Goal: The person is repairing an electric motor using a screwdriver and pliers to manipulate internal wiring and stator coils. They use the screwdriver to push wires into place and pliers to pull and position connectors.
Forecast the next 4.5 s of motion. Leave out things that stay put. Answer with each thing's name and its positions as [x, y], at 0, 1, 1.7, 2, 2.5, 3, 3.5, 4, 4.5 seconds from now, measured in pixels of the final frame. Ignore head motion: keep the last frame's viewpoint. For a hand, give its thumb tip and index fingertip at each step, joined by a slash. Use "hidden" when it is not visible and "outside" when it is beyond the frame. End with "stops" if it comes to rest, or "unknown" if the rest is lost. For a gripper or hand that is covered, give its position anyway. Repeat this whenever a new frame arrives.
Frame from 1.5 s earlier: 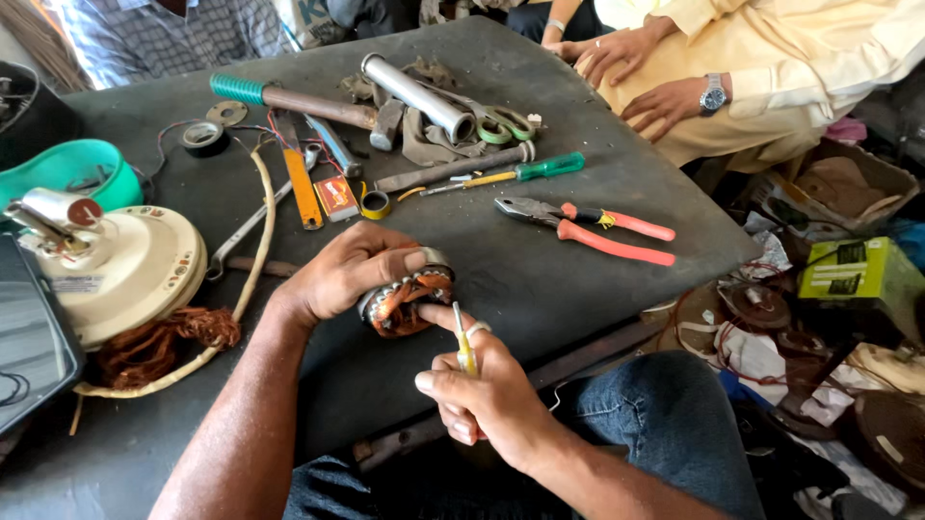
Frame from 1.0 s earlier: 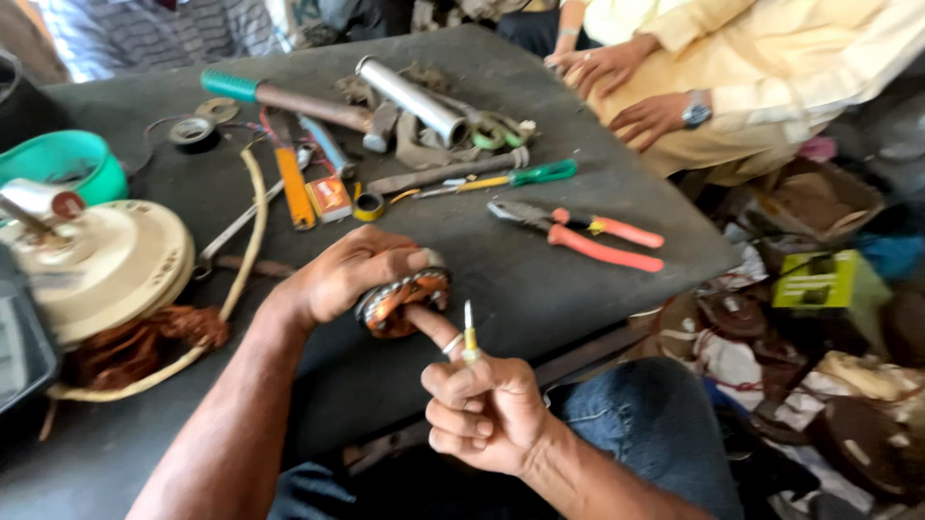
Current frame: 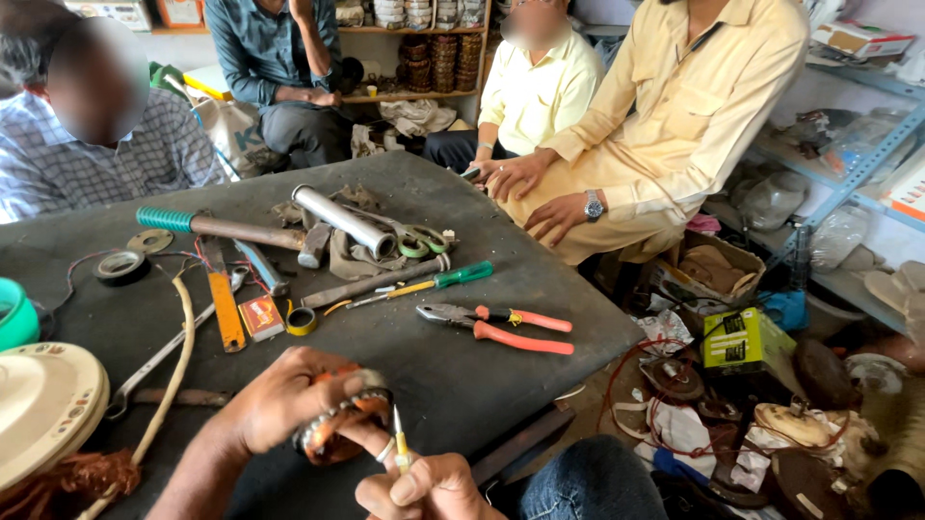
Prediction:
motor stator with copper coils: [343, 426] [349, 406] [346, 406] [353, 405] [354, 396] [352, 405] [354, 395] [339, 386] [332, 378]
yellow and red tester screwdriver: [405, 462] [415, 435] [412, 407] [392, 412] [406, 410] [426, 413] [428, 408] [389, 432] [393, 412]
left hand: [350, 387]/[361, 392] [362, 363]/[365, 371] [358, 356]/[361, 378] [369, 360]/[363, 376] [356, 348]/[361, 371] [360, 357]/[381, 354] [356, 349]/[377, 349] [323, 345]/[344, 327] [312, 321]/[326, 321]
right hand: [408, 490]/[328, 428] [403, 441]/[406, 419] [396, 423]/[402, 409] [390, 423]/[406, 415] [402, 409]/[421, 405] [402, 424]/[412, 404] [399, 417]/[417, 415] [384, 424]/[396, 428] [375, 402]/[389, 403]

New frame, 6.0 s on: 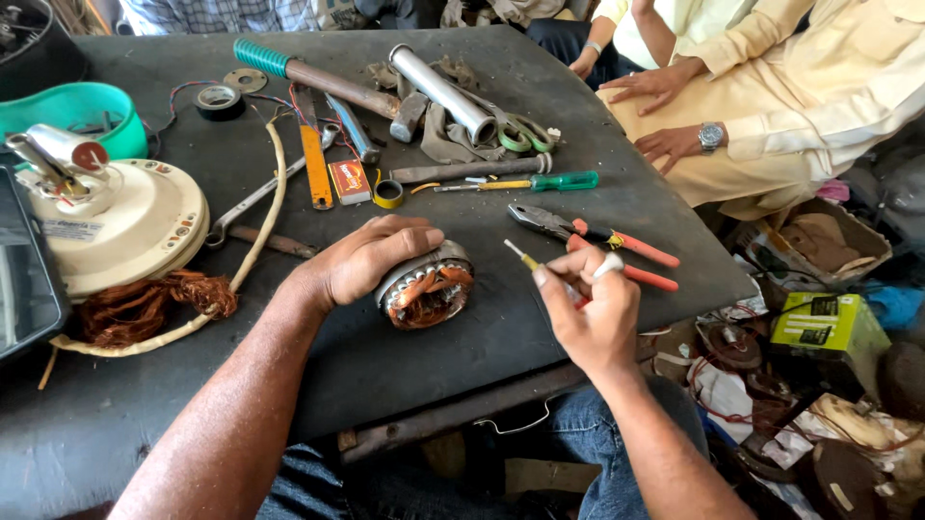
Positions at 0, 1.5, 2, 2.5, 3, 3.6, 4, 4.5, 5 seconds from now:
motor stator with copper coils: [425, 287] [421, 292] [417, 281] [407, 286] [407, 290] [410, 287] [413, 281] [395, 278] [392, 276]
yellow and red tester screwdriver: [546, 276] [565, 294] [567, 296] [523, 333] [460, 348] [442, 332] [442, 322] stops
left hand: [424, 237]/[433, 235] [438, 243]/[434, 243] [433, 229]/[412, 219] [425, 233]/[434, 224] [437, 236]/[425, 245] [432, 229]/[426, 236] [426, 229]/[432, 224] [407, 213]/[425, 239] [402, 211]/[419, 239]
right hand: [542, 272]/[552, 277] [573, 298]/[571, 295] [576, 299]/[574, 295] [518, 345]/[518, 326] [448, 350]/[453, 336] [439, 339]/[445, 330] [441, 334]/[450, 328] [427, 342]/[435, 333] [431, 331]/[438, 328]

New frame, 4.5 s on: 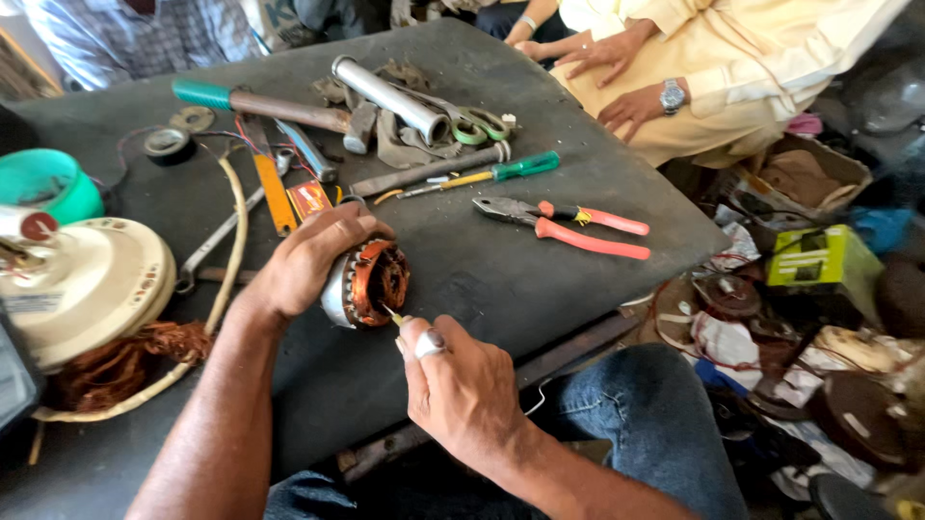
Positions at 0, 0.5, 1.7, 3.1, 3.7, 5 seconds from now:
yellow and red tester screwdriver: [406, 328] [407, 324] [516, 237] [520, 264] [542, 230] hidden
left hand: [362, 219]/[389, 241] [357, 218]/[383, 242] [391, 273]/[394, 241] [355, 246]/[374, 238] [377, 232]/[363, 238] unknown
right hand: [402, 342]/[409, 332] [403, 331]/[409, 326] [514, 234]/[530, 232] [510, 263]/[528, 259] [533, 233]/[543, 217] unknown

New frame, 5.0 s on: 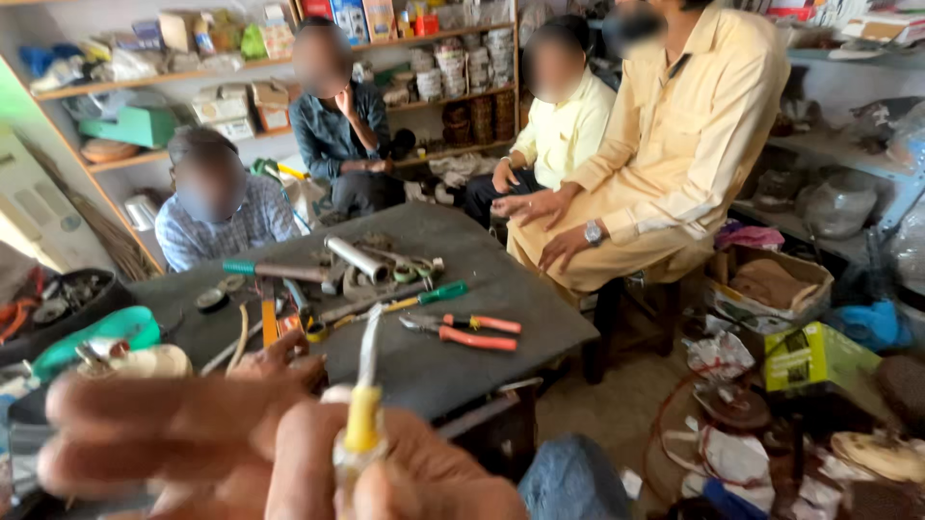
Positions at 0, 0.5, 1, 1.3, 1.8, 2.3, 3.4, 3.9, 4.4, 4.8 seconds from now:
motor stator with copper coils: [306, 376] [310, 400] [310, 386] [313, 378] [308, 384] [319, 380] [318, 377] [310, 383] [322, 381] [322, 386]
yellow and red tester screwdriver: [360, 441] [349, 488] [481, 332] [488, 313] [349, 395] [339, 393] [344, 401] [348, 396] stops
left hand: [182, 490]/[143, 424] [327, 358]/[309, 350] [331, 350]/[331, 335] [331, 344]/[319, 343] [320, 362]/[333, 352] [323, 355]/[329, 343] [312, 349]/[331, 336] [327, 338]/[327, 347] [333, 347]/[339, 342] [341, 345]/[333, 353]
right hand: [212, 49]/[148, 143] [334, 479]/[309, 517] [508, 288]/[483, 273] [468, 315]/[453, 306] [339, 398]/[348, 391] [332, 397]/[340, 390] [339, 406]/[338, 390] [341, 397]/[348, 387] stops

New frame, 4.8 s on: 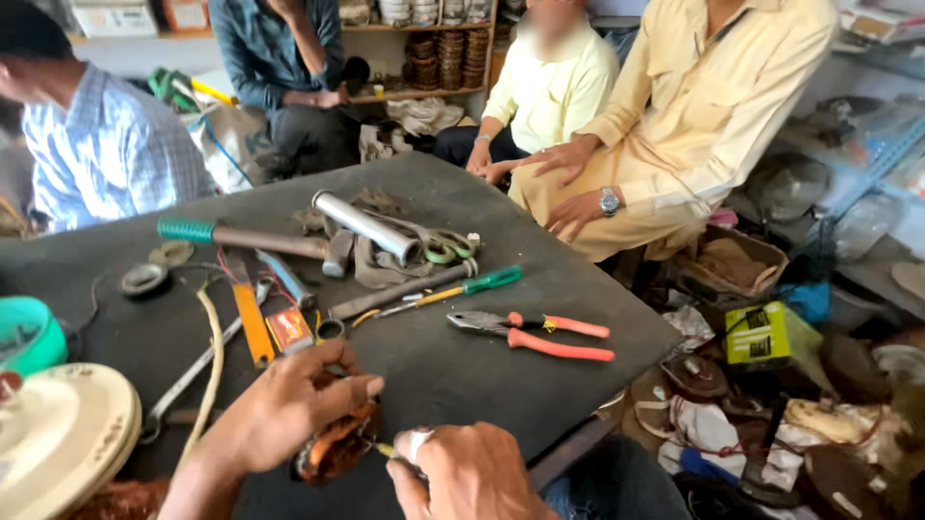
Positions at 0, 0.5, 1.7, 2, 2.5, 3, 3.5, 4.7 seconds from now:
motor stator with copper coils: [337, 445] [309, 448] [309, 438] [309, 435] [306, 438] [302, 438] [287, 423] [303, 426]
yellow and red tester screwdriver: [400, 459] [378, 454] [380, 455] [374, 446] [372, 437] [373, 451] [344, 443] [348, 467]
left hand: [370, 384]/[344, 389] [344, 395]/[326, 400] [349, 391]/[318, 394] [349, 387]/[322, 390] [346, 397]/[318, 390] [340, 392]/[323, 388] [315, 370]/[301, 378] [334, 370]/[303, 377]
right hand: [384, 469]/[395, 448] [374, 461]/[382, 456] [369, 459]/[376, 444] [361, 453]/[378, 439] [360, 447]/[370, 434] [362, 455]/[380, 451] [335, 443]/[353, 432] [327, 472]/[341, 455]

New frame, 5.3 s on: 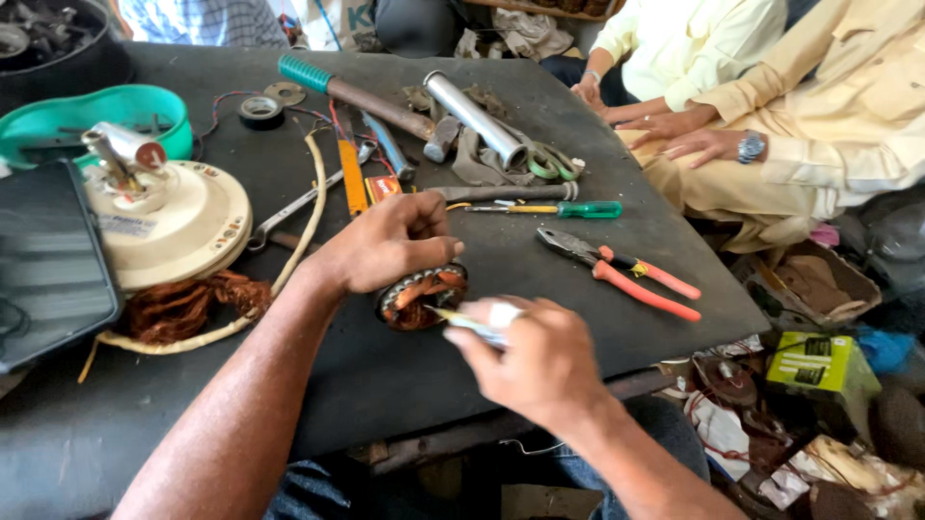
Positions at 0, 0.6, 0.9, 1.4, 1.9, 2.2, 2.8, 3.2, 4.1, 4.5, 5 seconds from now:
motor stator with copper coils: [421, 293] [415, 293] [406, 314] [397, 307] [410, 305] [412, 305] [418, 301] [418, 296] [417, 301] [422, 296] [479, 261]
yellow and red tester screwdriver: [474, 325] [551, 270] [548, 272] [560, 277] [560, 277] [560, 277] [560, 277] [560, 277] [557, 276] [541, 255] [541, 255]
left hand: [457, 251]/[435, 249] [448, 251]/[430, 262] [444, 274]/[437, 283] [421, 264]/[412, 263] [456, 269]/[436, 287] [436, 268]/[426, 284] [442, 263]/[438, 274] [443, 253]/[431, 276] [438, 254]/[446, 255] [435, 247]/[451, 250] [471, 287]/[460, 261]
right hand: [454, 332]/[465, 319] [546, 287]/[557, 263] [540, 293]/[555, 268] [546, 302]/[557, 286] [429, 361]/[408, 324] [487, 353]/[425, 306] [489, 378]/[426, 313] [485, 418]/[434, 320] [550, 289]/[562, 271] [484, 343]/[482, 314] [475, 297]/[488, 256]

